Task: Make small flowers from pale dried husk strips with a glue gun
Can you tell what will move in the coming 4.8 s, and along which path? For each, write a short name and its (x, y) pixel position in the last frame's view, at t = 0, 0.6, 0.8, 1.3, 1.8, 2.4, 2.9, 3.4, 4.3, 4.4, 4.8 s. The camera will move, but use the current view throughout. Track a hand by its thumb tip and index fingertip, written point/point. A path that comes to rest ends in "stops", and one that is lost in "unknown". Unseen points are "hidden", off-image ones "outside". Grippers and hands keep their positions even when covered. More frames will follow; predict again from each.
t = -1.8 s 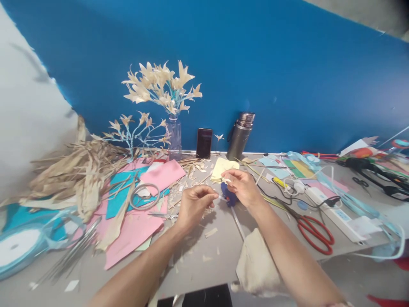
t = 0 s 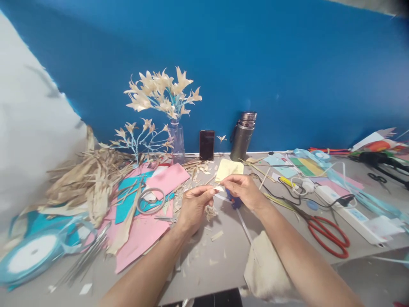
blue hot glue gun: (235, 201) (235, 201) (235, 201) (235, 201) (235, 201) (235, 201) (235, 201) (234, 197) (244, 179) (245, 179) (248, 179)
small pale husk flower: (218, 188) (183, 168) (174, 168) (167, 172) (178, 176) (209, 188) (210, 192) (213, 173) (215, 168) (215, 167) (219, 170)
pale husk petal: hidden hidden hidden (206, 168) (202, 167) (214, 186) (215, 191) hidden hidden hidden hidden
left hand: (215, 190)/(215, 191) (186, 172)/(186, 176) (173, 172)/(175, 177) (166, 171)/(168, 177) (179, 176)/(179, 181) (208, 194)/(209, 198) (205, 196)/(205, 200) (210, 173)/(208, 176) (215, 167)/(212, 171) (215, 167)/(212, 171) (221, 172)/(216, 178)
right hand: (224, 182)/(221, 185) (243, 159)/(243, 162) (231, 158)/(232, 161) (210, 173)/(208, 172) (205, 166)/(202, 167) (218, 178)/(216, 189) (223, 187)/(221, 193) (244, 200)/(238, 197) (242, 192)/(237, 184) unknown

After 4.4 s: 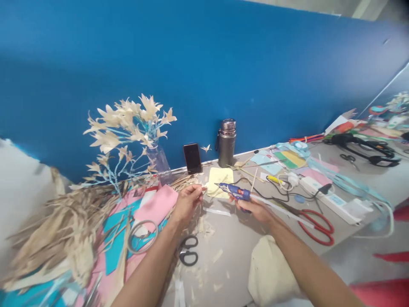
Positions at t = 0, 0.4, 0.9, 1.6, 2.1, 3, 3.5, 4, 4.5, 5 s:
blue hot glue gun: (236, 194) (238, 196) (238, 196) (238, 196) (240, 194) (227, 209) (220, 231) stops
small pale husk flower: (204, 188) (209, 192) (210, 192) (211, 193) (211, 193) (212, 196) (220, 203) (222, 210) stops
left hand: (204, 189)/(203, 192) (211, 193)/(208, 200) (211, 194)/(206, 204) (210, 195)/(208, 203) (209, 195)/(207, 204) (210, 197)/(209, 199) (219, 207)/(221, 208) (219, 215)/(225, 212) (222, 215)/(228, 212) (222, 212)/(223, 213)

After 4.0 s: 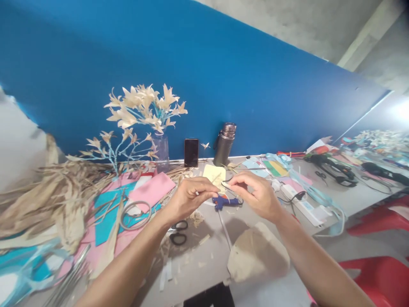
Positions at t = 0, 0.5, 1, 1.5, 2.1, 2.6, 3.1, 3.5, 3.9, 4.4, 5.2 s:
small pale husk flower: (220, 191) (223, 191) (222, 192) (221, 190) (221, 191) (221, 193) (207, 181) (211, 183) stops
left hand: (217, 194)/(222, 194) (220, 194)/(225, 194) (220, 193)/(221, 194) (217, 191)/(220, 190) (218, 192)/(221, 191) (218, 193)/(218, 194) (206, 183)/(203, 188) (208, 185)/(205, 190) (208, 188)/(205, 193) (209, 188)/(208, 192) (210, 185)/(210, 191)
right hand: (231, 186)/(229, 188) (232, 185)/(231, 189) (232, 190)/(229, 194) (232, 191)/(229, 195) (230, 191)/(227, 196) (228, 191)/(225, 195) (222, 188)/(218, 191) (215, 187)/(213, 190) (215, 185)/(214, 190) (215, 186)/(214, 191) (218, 183)/(218, 190)

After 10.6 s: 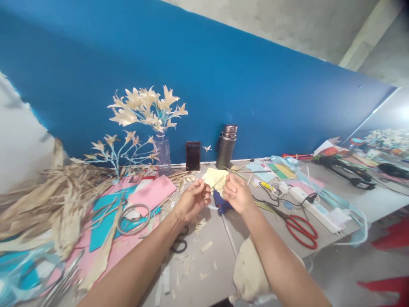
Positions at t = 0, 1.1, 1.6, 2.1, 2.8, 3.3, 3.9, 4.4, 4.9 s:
small pale husk flower: (208, 180) (165, 173) (133, 173) (77, 172) (163, 199) (161, 195) (200, 187) (200, 190) (204, 186)
pale husk petal: hidden hidden hidden hidden (201, 168) (195, 169) (204, 195) (201, 196) hidden
left hand: (208, 185)/(204, 187) (170, 182)/(164, 185) unknown
right hand: (230, 174)/(228, 181) (194, 204)/(194, 182) (208, 189)/(207, 190) (211, 175)/(215, 178) (200, 171)/(202, 171) (195, 171)/(196, 170) (197, 195)/(202, 194) (197, 203)/(201, 201) (206, 192)/(208, 197)

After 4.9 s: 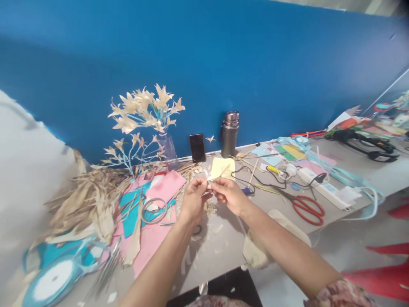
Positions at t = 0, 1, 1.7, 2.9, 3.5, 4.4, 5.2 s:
blue hot glue gun: (245, 191) (233, 187) (237, 185) (236, 186) (237, 185) (237, 184) (227, 195)
small pale husk flower: (209, 179) (209, 177) (215, 174) (215, 175) (215, 174) (215, 174) (216, 160)
left hand: (210, 180)/(206, 185) (211, 173)/(206, 175) (214, 169)/(210, 172) (215, 170)/(211, 172) (215, 169)/(210, 173) (213, 169)/(209, 172) (218, 161)/(215, 165)
right hand: (211, 185)/(214, 188) (240, 192)/(233, 184) (234, 190)/(233, 190) (234, 192)/(233, 193) (234, 190)/(235, 194) (234, 189)/(235, 192) (223, 172)/(223, 173)

